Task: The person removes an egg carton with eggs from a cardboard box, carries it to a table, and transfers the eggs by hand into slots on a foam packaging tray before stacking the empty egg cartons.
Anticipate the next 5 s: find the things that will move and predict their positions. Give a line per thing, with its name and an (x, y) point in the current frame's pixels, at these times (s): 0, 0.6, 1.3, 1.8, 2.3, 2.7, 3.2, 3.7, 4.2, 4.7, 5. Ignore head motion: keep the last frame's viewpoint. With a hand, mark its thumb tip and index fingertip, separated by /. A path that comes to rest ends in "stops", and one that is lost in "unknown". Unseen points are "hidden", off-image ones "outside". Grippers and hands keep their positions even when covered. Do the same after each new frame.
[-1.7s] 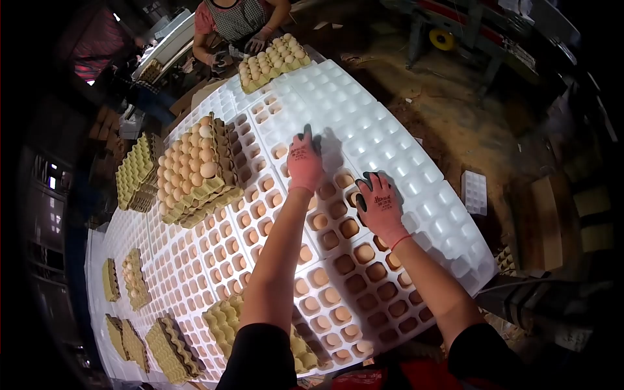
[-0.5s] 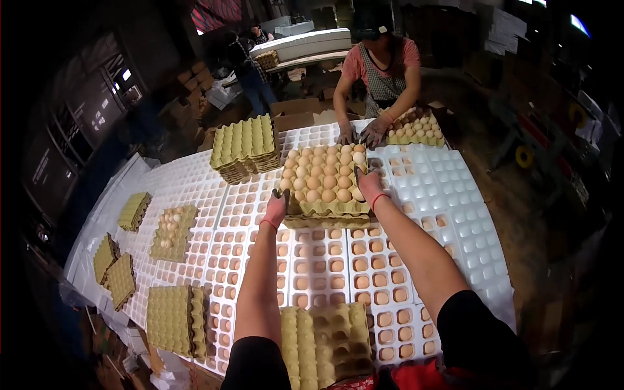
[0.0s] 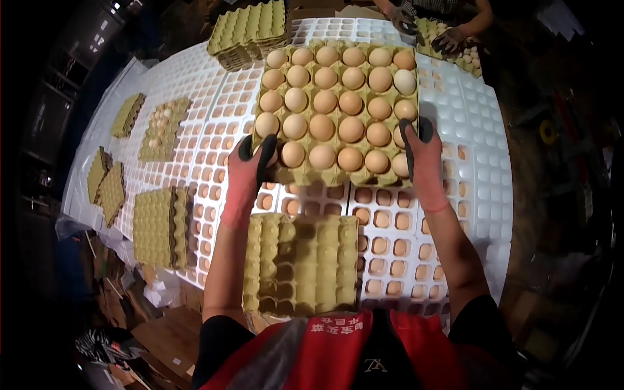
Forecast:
green pulp egg carton: (337, 112) (300, 268) stops
handful of brown eggs: hidden (327, 327) (351, 307) (355, 318) (491, 298) hidden hidden hidden hidden hidden hidden
handful of brown eggs: hidden hidden (317, 301) (317, 281) (457, 314) (476, 290) hidden hidden hidden hidden hidden
handful of brown eggs: hidden hidden hidden hidden hidden hidden hidden (342, 258) (349, 263) (300, 319) (473, 320)
handful of brown eggs: hidden hidden hidden hidden hidden hidden hidden hidden hidden (272, 302) (317, 329)
left hand: (270, 140)/(270, 144) (289, 331)/(280, 316) (316, 322)/(322, 310) (317, 294)/(325, 280) (457, 315)/(458, 307) (474, 290)/(484, 281) (474, 280)/(482, 265) (319, 275)/(324, 255) (326, 242)/(332, 227) (277, 320)/(284, 307) (320, 340)/(320, 324)
right hand: (402, 128)/(405, 122) (341, 342)/(343, 325) (350, 318)/(353, 293) (363, 332)/(365, 314) (486, 300)/(500, 292) (502, 252)/(506, 241) (498, 283)/(504, 274) (343, 269)/(343, 250) (354, 280)/(354, 254) (300, 334)/(301, 316) (456, 325)/(472, 315)

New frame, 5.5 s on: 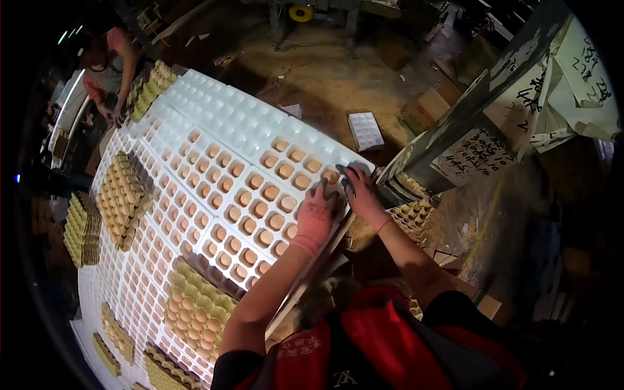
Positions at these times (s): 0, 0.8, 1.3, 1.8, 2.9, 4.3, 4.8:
handful of brown eggs: hidden hidden (175, 317) (177, 302) (297, 137) hidden hidden
handful of brown eggs: hidden hidden (206, 330) (196, 336) (247, 190) hidden hidden
handful of brown eggs: hidden hidden hidden hidden hidden (191, 356) (201, 365)
left hand: (332, 214)/(335, 196) (299, 224)/(290, 206) (216, 338)/(200, 330) (214, 344)/(198, 337) (237, 191)/(247, 191) (210, 351)/(202, 346) (206, 365)/(201, 361)
right hand: (349, 185)/(348, 168) (335, 156)/(341, 139) (190, 323)/(177, 316) (191, 311)/(181, 300) (297, 134)/(296, 121) (199, 270)/(188, 264) (172, 311)/(165, 299)

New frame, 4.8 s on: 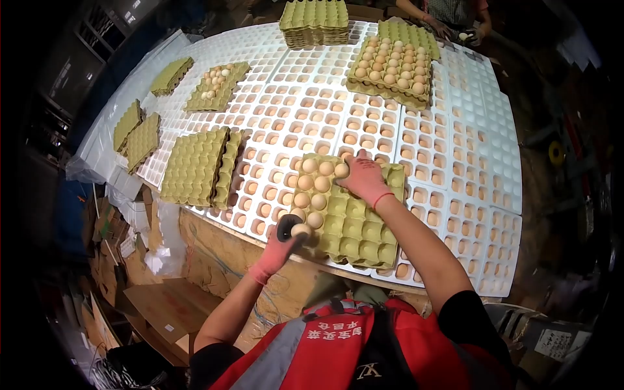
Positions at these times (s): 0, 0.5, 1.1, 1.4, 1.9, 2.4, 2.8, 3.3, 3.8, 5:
handful of brown eggs: (343, 167) (324, 153) (509, 172) (504, 152) hidden hidden hidden hidden hidden hidden
handful of brown eggs: (300, 229) (294, 217) (351, 186) (435, 184) (493, 142) (510, 158) hidden hidden hidden hidden
handful of brown eggs: hidden hidden hidden hidden hidden hidden (350, 170) (310, 173) (308, 156) (525, 190)
handful of brown eggs: hidden hidden hidden hidden hidden hidden (339, 203) (296, 218) (293, 203) (504, 186)
left hand: (303, 236)/(303, 226) (302, 217)/(304, 201) (353, 180)/(354, 183) (440, 174)/(434, 182) (495, 152)/(499, 144) (513, 166)/(518, 154) (445, 240)/(451, 225) (288, 249)/(293, 233) (289, 230)/(295, 213) (501, 187)/(493, 185)
right hand: (344, 173)/(350, 160) (325, 165)/(327, 154) (507, 169)/(514, 166) (502, 146)/(504, 141) (519, 197)/(527, 193) (515, 201)/(524, 197) (514, 201)/(521, 195) (318, 194)/(315, 174) (310, 167)/(306, 150) (522, 185)/(525, 180)

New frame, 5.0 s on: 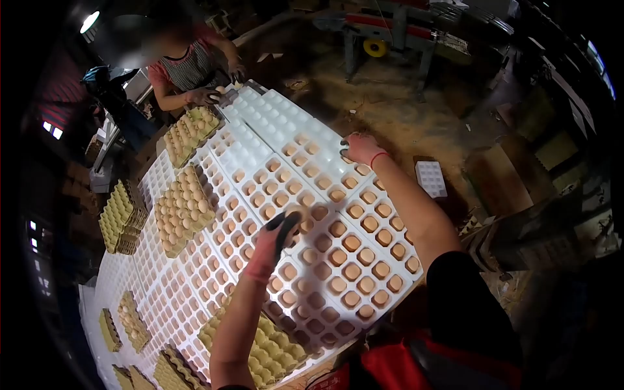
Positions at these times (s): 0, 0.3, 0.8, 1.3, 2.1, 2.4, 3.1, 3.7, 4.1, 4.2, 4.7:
handful of brown eggs: (295, 218) (322, 157) (318, 124) hidden hidden hidden hidden hidden hidden hidden hidden
handful of brown eggs: hidden hidden hidden hidden (194, 196) (193, 191) (204, 157) (243, 133) hidden hidden hidden
handful of brown eggs: hidden hidden hidden hidden (182, 210) (181, 201) (180, 192) (232, 150) hidden hidden hidden
left hand: (296, 220)/(297, 218) (332, 171)/(331, 155) (327, 121)/(322, 117) (332, 156)/(326, 138) (189, 216)/(186, 208) (188, 204)/(185, 201) (180, 194)/(178, 187) (239, 155)/(237, 146) (255, 147)/(251, 138) (236, 160)/(232, 152) (182, 186)/(179, 178)
right hand: (342, 151)/(342, 139) (337, 147)/(337, 135) (347, 153)/(345, 137) (342, 149)/(344, 134) (205, 209)/(196, 201) (197, 198)/(195, 186) (207, 164)/(206, 150) (243, 133)/(242, 121) (235, 124)/(232, 115) (219, 139)/(215, 131) (180, 168)/(183, 162)

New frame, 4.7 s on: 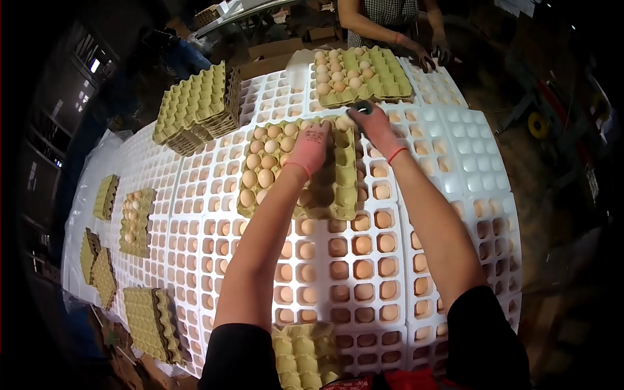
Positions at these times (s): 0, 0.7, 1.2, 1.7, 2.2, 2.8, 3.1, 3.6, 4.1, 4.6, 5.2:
handful of brown eggs: (346, 121) (314, 132) (432, 174) (501, 169) hidden hidden hidden hidden hidden hidden hidden
handful of brown eggs: (312, 128) (277, 129) (282, 184) (432, 177) (497, 161) hidden hidden hidden hidden hidden hidden
handful of brown eggs: hidden hidden hidden hidden hidden (322, 199) (305, 198) (301, 139) (489, 145) (497, 148) hidden
handful of brown eggs: hidden hidden hidden hidden hidden hidden (260, 184) (268, 166) (282, 144) (476, 154) (494, 183)
left hand: (325, 141)/(327, 126) (276, 138)/(276, 124) (277, 207)/(283, 186) (432, 194)/(435, 178) (501, 169)/(506, 154) (358, 237)/(362, 222) (265, 207)/(271, 189) (278, 182)/(281, 166) (274, 162)/(281, 152) (474, 159)/(467, 143) (501, 179)/(502, 170)
right hand: (344, 120)/(349, 111) (317, 150)/(317, 132) (416, 183)/(430, 166) (492, 170)/(496, 159) (516, 191)/(527, 184) (522, 186)/(528, 177) (317, 205)/(314, 183) (308, 141)/(307, 135) (477, 147)/(487, 139) (495, 146)/(500, 136) (518, 181)/(525, 175)

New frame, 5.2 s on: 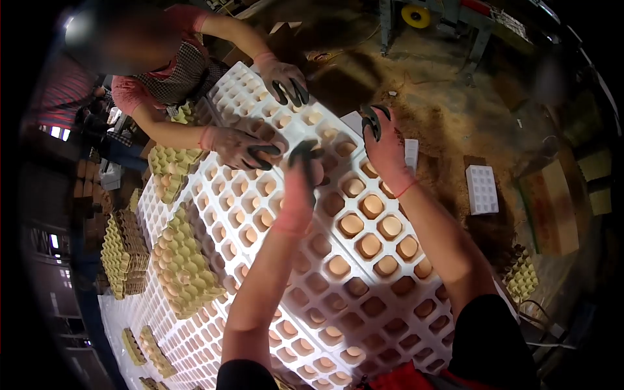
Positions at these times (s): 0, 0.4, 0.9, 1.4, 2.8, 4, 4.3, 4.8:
handful of brown eggs: (314, 171) (299, 187) (180, 284) hidden hidden hidden hidden hidden
left hand: (320, 159)/(319, 143) (309, 203)/(307, 178) (180, 282)/(182, 278) outside outside outside outside outside
right hand: (365, 127)/(371, 110) (357, 133)/(360, 115) (356, 139)/(357, 123) (259, 374)/(264, 364) outside outside outside outside

